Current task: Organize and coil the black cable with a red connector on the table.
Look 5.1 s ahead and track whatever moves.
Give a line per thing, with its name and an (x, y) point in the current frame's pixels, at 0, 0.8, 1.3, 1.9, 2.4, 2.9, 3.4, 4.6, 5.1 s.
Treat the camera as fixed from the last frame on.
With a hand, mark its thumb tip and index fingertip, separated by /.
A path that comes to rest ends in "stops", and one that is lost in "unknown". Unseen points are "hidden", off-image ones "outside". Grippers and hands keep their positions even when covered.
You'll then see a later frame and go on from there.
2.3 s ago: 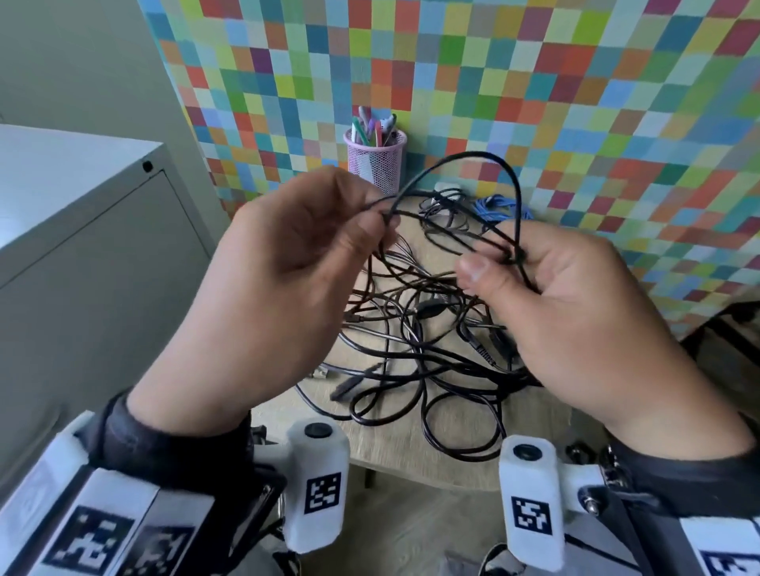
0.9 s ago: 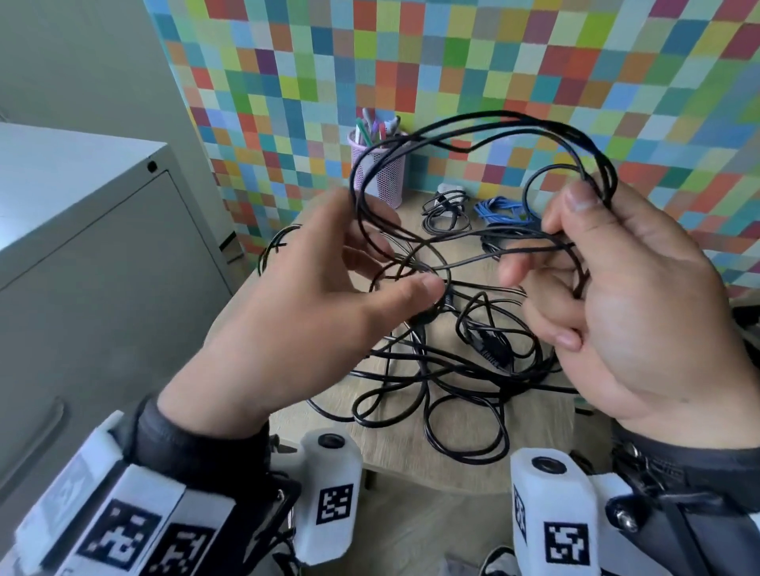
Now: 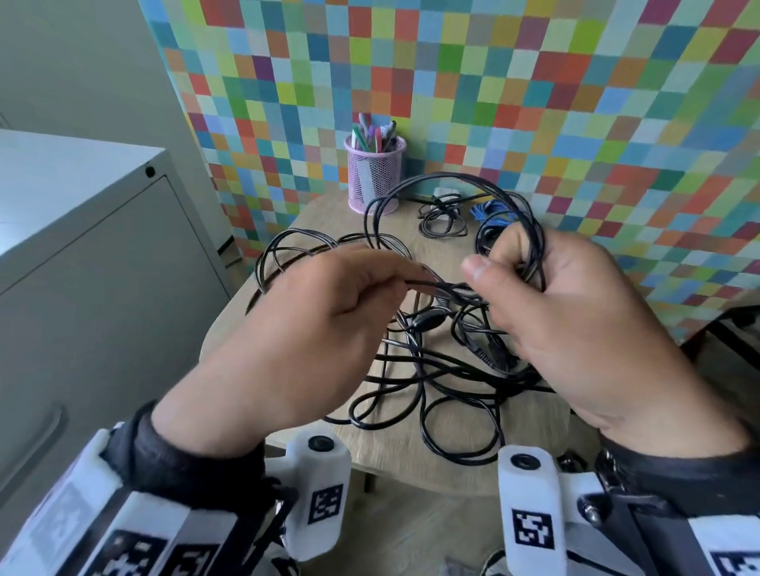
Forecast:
thin black cable with inline connector: (457, 232) (443, 239) (481, 217) (464, 249) (456, 249) (484, 224) (461, 254) (467, 247) (460, 209)
left hand: (400, 282)/(447, 287) (396, 281)/(378, 281) (392, 261)/(367, 316) (392, 285)/(359, 261) (432, 321)/(441, 294) (336, 217)/(368, 247) (312, 196)/(325, 244) (500, 323)/(445, 305) unknown
right hand: (472, 260)/(506, 299) (445, 292)/(435, 302) (537, 223)/(546, 237) (512, 241)/(488, 243) (507, 242)/(481, 243) (552, 224)/(524, 221) (526, 240)/(497, 241) (513, 237)/(481, 245) (559, 233)/(531, 237)

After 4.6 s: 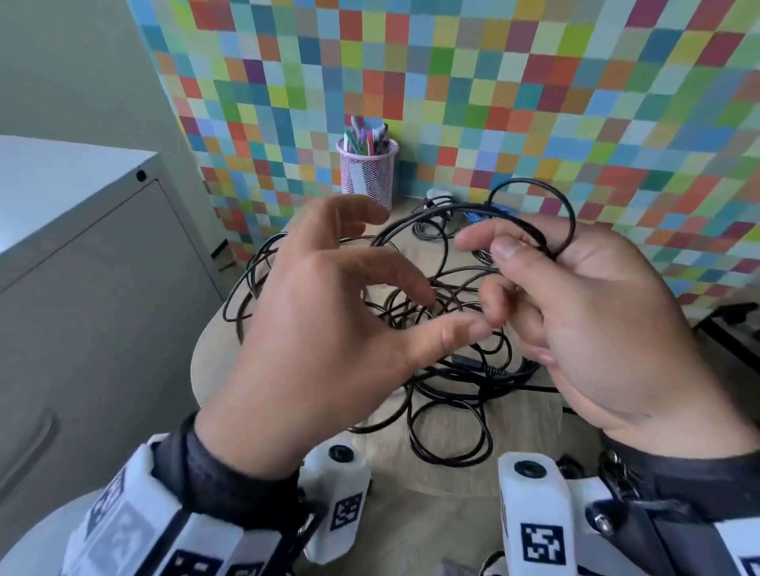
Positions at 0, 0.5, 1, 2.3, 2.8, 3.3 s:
thin black cable with inline connector: (457, 249) (451, 211) (421, 277) (432, 286) (415, 266) (433, 271)
right hand: (503, 240)/(470, 248) (549, 235)/(521, 239) (503, 241)/(474, 248) (497, 280)/(491, 289) (517, 253)/(508, 259) (568, 245)/(562, 259)

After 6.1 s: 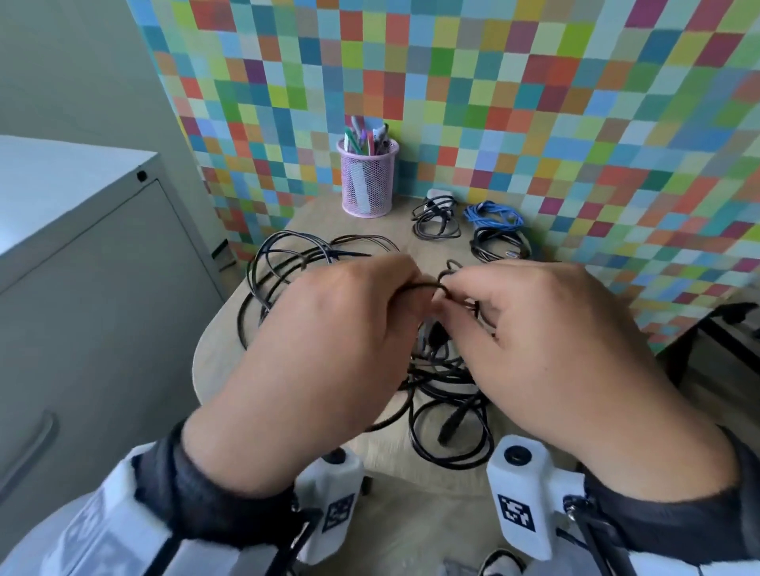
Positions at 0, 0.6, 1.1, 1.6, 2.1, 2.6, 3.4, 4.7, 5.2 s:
thin black cable with inline connector: (437, 291) (437, 268) (460, 274) (458, 289) (405, 258) (432, 240) (433, 215) (361, 145) (322, 219)
right hand: (427, 302)/(471, 338) (417, 306)/(431, 256) (538, 238)/(516, 240) (485, 280)/(481, 273) (507, 273)/(492, 285) (542, 231)/(529, 252) (584, 216)/(564, 235) (557, 91)/(529, 117) (443, 184)/(433, 220)

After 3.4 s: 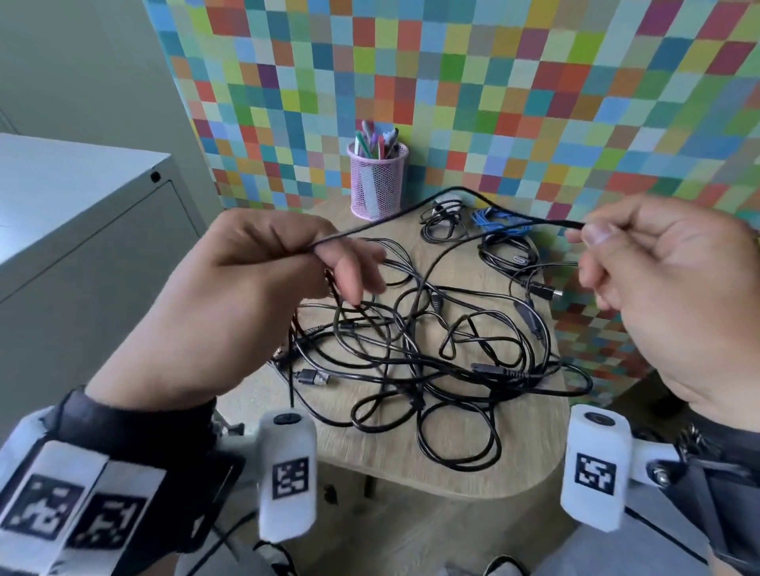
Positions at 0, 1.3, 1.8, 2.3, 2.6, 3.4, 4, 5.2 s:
thin black cable with inline connector: (445, 220) (378, 151) (341, 222) (414, 248) (389, 258) (363, 258) (330, 304) (346, 349)
left hand: (321, 289)/(357, 307) (210, 321)/(210, 388) (287, 280)/(303, 344) (323, 485)/(281, 521) (233, 429)/(254, 362) (292, 352)/(294, 412) (290, 325)/(259, 407) (328, 347)/(300, 406)
right hand: (594, 222)/(575, 241) (571, 99)/(542, 125) (458, 190)/(450, 224) (624, 61)/(643, 64) (513, 84)/(502, 123) (465, 169)/(448, 189) (365, 191)/(345, 225) (341, 248)/(340, 282)

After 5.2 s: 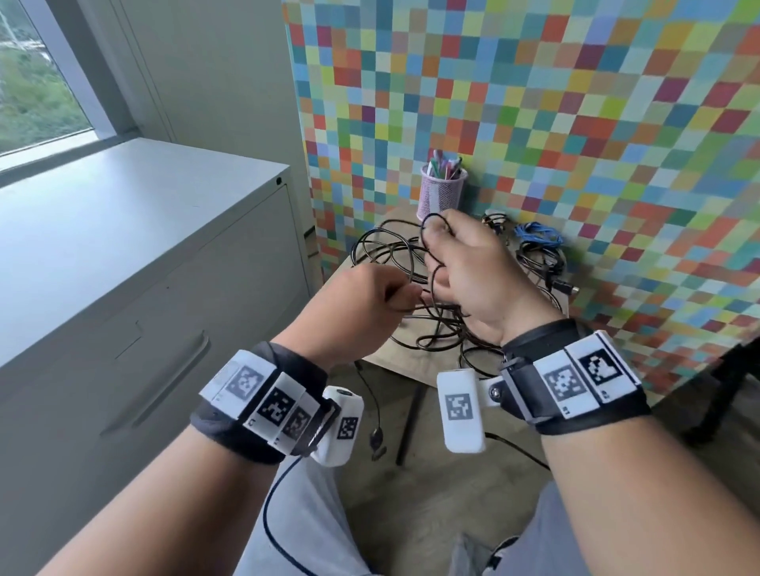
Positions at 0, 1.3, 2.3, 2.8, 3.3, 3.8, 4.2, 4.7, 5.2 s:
thin black cable with inline connector: (427, 285) (414, 273) (420, 312) (420, 314) (411, 316) (402, 302) (425, 283) (415, 263) (418, 276)
left hand: (415, 285)/(397, 316) (363, 270)/(378, 280) (409, 279)/(408, 281) (412, 278)/(408, 303) (397, 263)/(393, 302) (375, 305)/(375, 317) (393, 289)/(385, 284) (326, 268)/(348, 276) (411, 318)/(423, 256)
right hand: (430, 228)/(431, 244) (476, 234)/(485, 245) (436, 289)/(431, 282) (414, 290)/(420, 288) (422, 291)/(431, 296) (408, 316)/(415, 302) (445, 283)/(446, 276) (486, 249)/(485, 240) (461, 207)/(448, 211)

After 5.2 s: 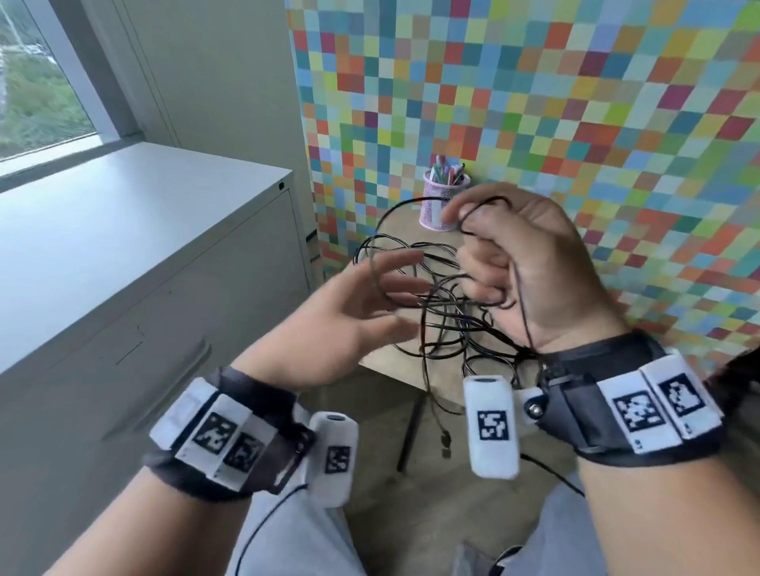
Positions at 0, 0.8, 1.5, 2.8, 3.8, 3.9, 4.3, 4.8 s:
thin black cable with inline connector: (422, 285) (429, 257) (467, 306) (511, 305) (488, 264) (486, 294) (496, 330) (521, 335)
left hand: (414, 327)/(426, 264) (404, 322)/(399, 243) (520, 294)/(514, 270) (405, 234)/(411, 226) (417, 201)/(424, 257) (418, 188)/(432, 246) (523, 266)/(495, 320) (463, 298)/(493, 346)
right hand: (465, 216)/(452, 221) (465, 253)/(468, 257) (472, 216)/(477, 215) (540, 199)/(539, 199) (560, 270)/(573, 256) (545, 301)/(552, 261) (504, 297)/(489, 215) (530, 294)/(511, 292)

